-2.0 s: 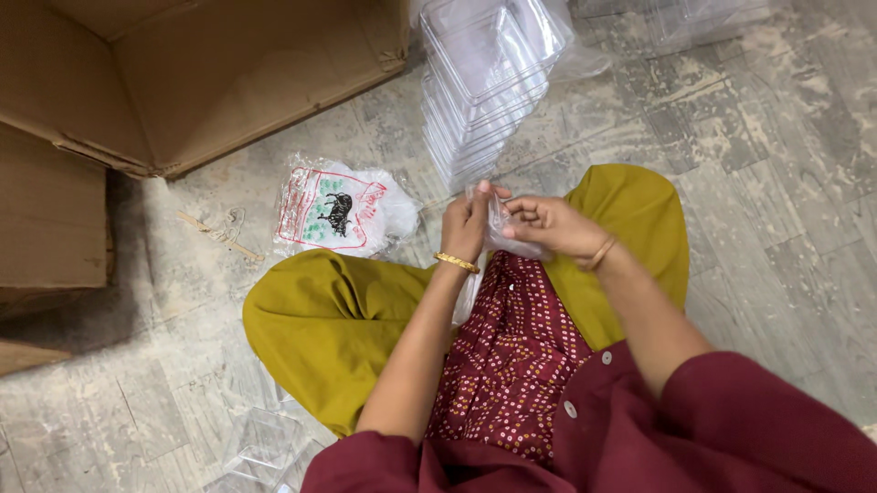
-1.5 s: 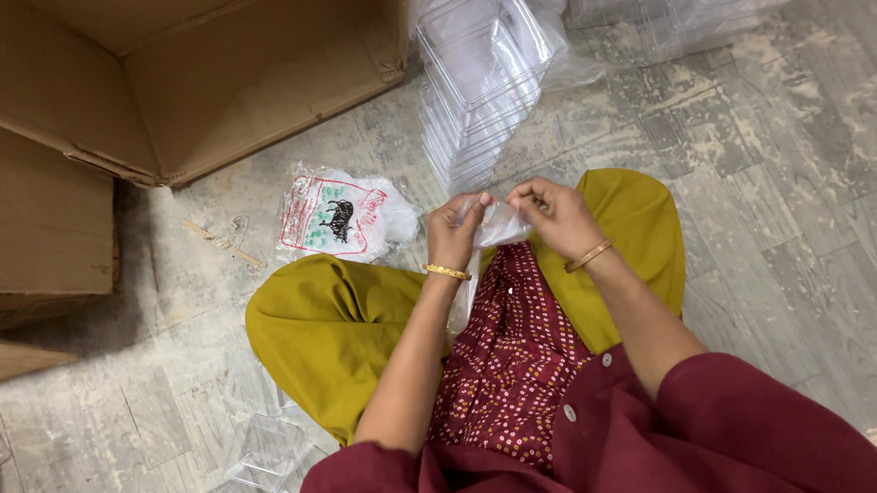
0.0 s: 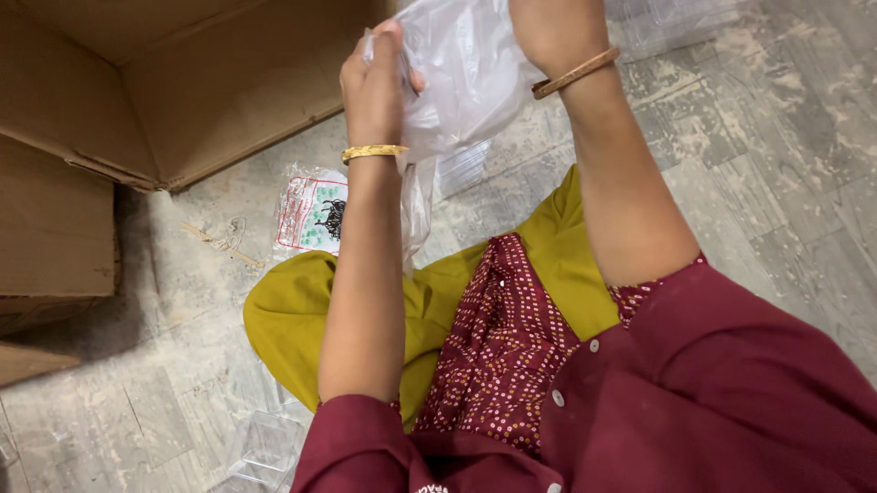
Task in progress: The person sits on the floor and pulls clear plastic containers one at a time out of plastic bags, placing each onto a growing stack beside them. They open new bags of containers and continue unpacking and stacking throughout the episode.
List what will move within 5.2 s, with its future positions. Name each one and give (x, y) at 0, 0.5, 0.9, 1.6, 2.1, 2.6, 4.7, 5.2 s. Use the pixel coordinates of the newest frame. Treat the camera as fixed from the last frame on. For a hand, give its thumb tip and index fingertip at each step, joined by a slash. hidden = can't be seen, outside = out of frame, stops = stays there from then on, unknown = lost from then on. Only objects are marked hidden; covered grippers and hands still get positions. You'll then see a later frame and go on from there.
clear plastic bag: (463, 75) (464, 81) (468, 69) (455, 77) (511, 157) (562, 150) hidden hidden
clear plastic bag: hidden hidden hidden hidden hidden (457, 273) (466, 111) (522, 116)
left hand: (389, 23)/(402, 29) (382, 8)/(392, 21) (384, 12)/(389, 33) (386, 32)/(391, 45) (441, 51)/(426, 41) (413, 189)/(431, 188) (397, 45)/(404, 69) (428, 99)/(428, 90)

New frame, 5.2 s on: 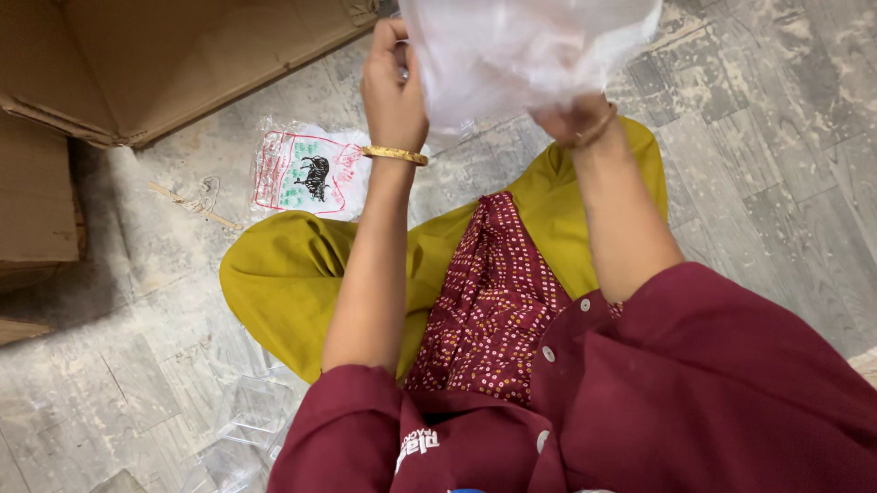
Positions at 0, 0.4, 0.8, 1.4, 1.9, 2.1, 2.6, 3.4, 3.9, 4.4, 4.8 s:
clear plastic bag: (521, 52) (527, 133) (526, 4) (526, 4) hidden hidden hidden hidden hidden hidden hidden
clear plastic bag: hidden hidden (486, 135) (480, 127) (484, 100) (456, 91) (477, 117) (480, 74) (508, 40) hidden hidden
left hand: (414, 42)/(414, 32) (452, 92)/(452, 82) (446, 88)/(476, 90) (456, 90)/(481, 94) (420, 65)/(407, 87) (385, 20)/(373, 28) (400, 38)/(414, 43) (416, 52)/(412, 54) (391, 37)/(379, 24) (389, 155)/(380, 148) (377, 153)/(373, 147)
right hand: (516, 69)/(507, 64) (561, 85)/(548, 97) outside (503, 104)/(494, 102) (561, 24)/(546, 40) outside (508, 20)/(505, 6) (519, 16)/(490, 26) outside outside (513, 117)/(505, 114)

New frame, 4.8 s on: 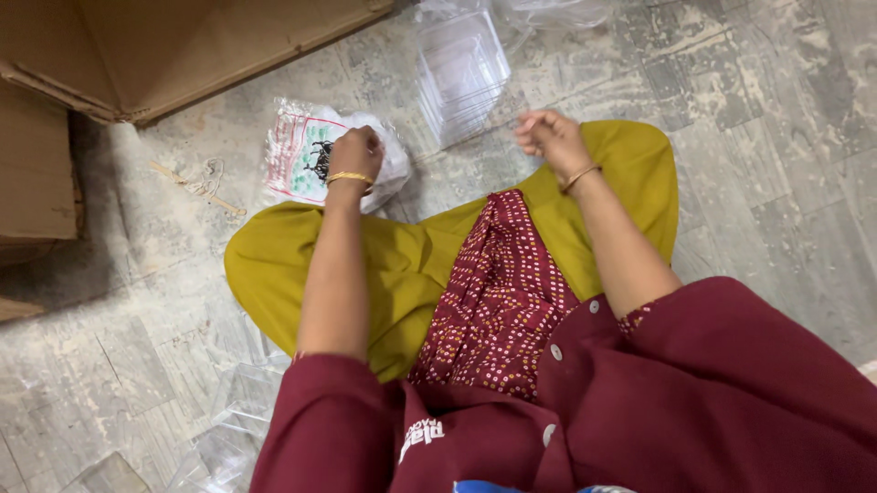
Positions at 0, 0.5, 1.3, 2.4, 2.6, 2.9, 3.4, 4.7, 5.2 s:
printed packet of plastic bags: (315, 155) (334, 155) (337, 143) stops
clear plastic bag: hidden (394, 184) (446, 168) (448, 213) (463, 248) (457, 248) (465, 217) (475, 86) (473, 170)
left hand: (384, 143)/(380, 136) (392, 148)/(387, 148) (427, 157)/(429, 149) (449, 160)/(458, 158) (448, 176)/(461, 170) (457, 159)/(460, 150) (452, 126)/(460, 137) (419, 77)/(418, 76) (451, 65)/(448, 63)
right hand: (524, 113)/(516, 109) (405, 180)/(402, 161) (461, 182)/(470, 127) (463, 268)/(446, 240) (486, 166)/(478, 131) (480, 171)/(484, 168) (493, 133)/(484, 130) (522, 62)/(510, 30) (474, 95)/(455, 96)

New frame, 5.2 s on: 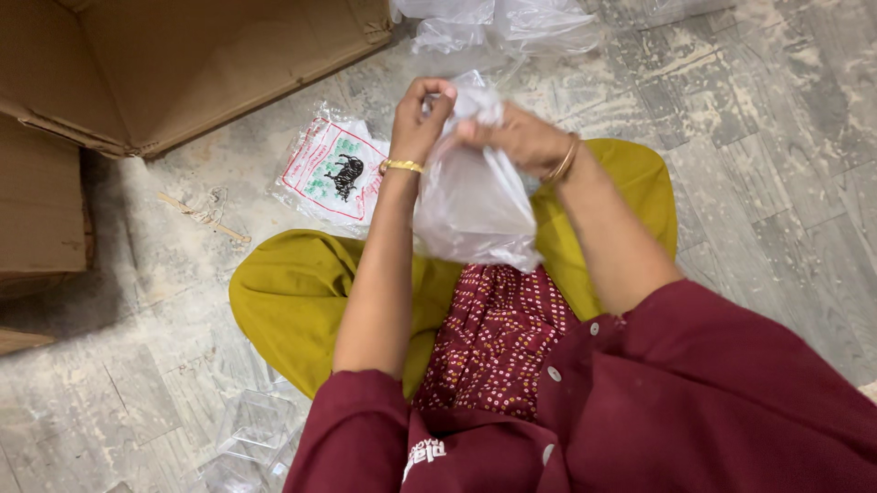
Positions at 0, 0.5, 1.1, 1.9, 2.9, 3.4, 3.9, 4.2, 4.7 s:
clear plastic bag: (473, 192) (465, 128) (453, 34) (453, 34) (453, 34) (453, 34) hidden hidden hidden
clear plastic bag: hidden (456, 173) (453, 181) (459, 137) (472, 131) (471, 164) (454, 39) stops
clear plastic bag: hidden hidden hidden hidden hidden hidden (436, 204) (440, 182) (451, 192)
left hand: (448, 91)/(445, 89) (418, 104)/(446, 116) (442, 131)/(444, 132) (422, 95)/(411, 102) (425, 126)/(420, 129) (444, 108)/(447, 110) (443, 125)/(456, 119) (431, 124)/(441, 121) (430, 134)/(431, 153)

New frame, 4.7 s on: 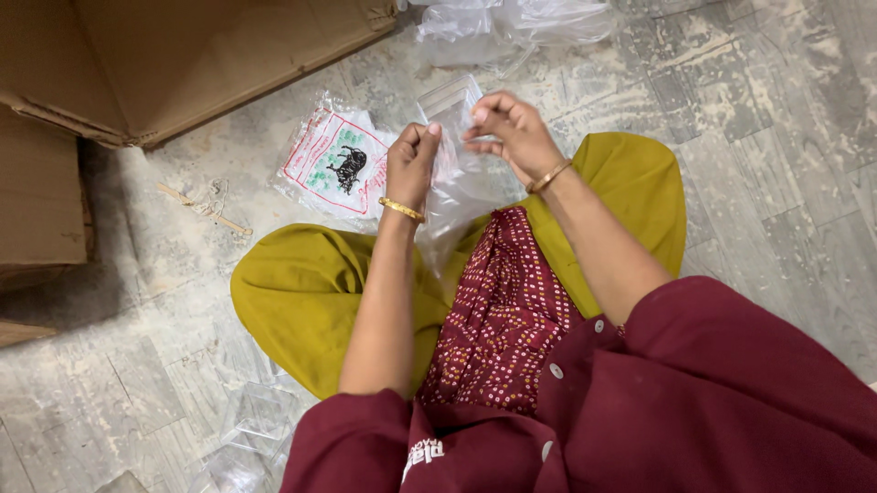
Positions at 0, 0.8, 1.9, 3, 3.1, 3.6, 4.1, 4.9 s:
printed packet of plastic bags: (337, 163) (337, 163) (337, 163) (356, 157) (359, 160) (362, 161) (365, 163) (369, 150)
clear plastic bag: (455, 185) (479, 150) (485, 179) hidden hidden hidden hidden hidden
left hand: (434, 125)/(435, 145) (420, 104)/(408, 106) (435, 175)/(428, 162) (399, 173)/(401, 155) (403, 180)/(410, 157) (411, 188)/(419, 163) (428, 193)/(417, 165) (408, 188)/(407, 166)
right hand: (475, 122)/(472, 118) (475, 69)/(468, 59) (476, 151)/(477, 151) unknown

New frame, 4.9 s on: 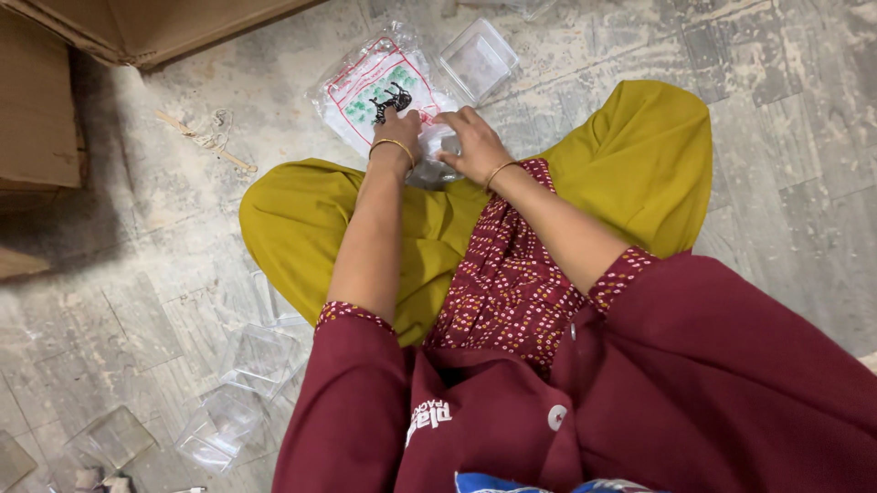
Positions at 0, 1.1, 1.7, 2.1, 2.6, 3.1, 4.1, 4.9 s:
printed packet of plastic bags: (381, 93) (389, 89) (393, 90) (395, 91) (393, 84) (335, 87) stops
bunch of plastic bags: hidden (445, 126) (445, 131) (455, 136) (455, 130) (530, 81) (495, 83) (504, 134)
left hand: (417, 143)/(417, 120) (434, 150)/(432, 115) (443, 144)/(440, 119) (429, 139)/(431, 124) (423, 132)/(419, 118) (350, 105)/(342, 97) (492, 64)/(498, 75) (495, 64)/(504, 68)
right hand: (434, 152)/(431, 111) (459, 124)/(455, 105) (453, 134)/(452, 129) (475, 145)/(472, 139) (484, 138)/(483, 130) (626, 63)/(619, 67) (484, 181)/(471, 167) outside

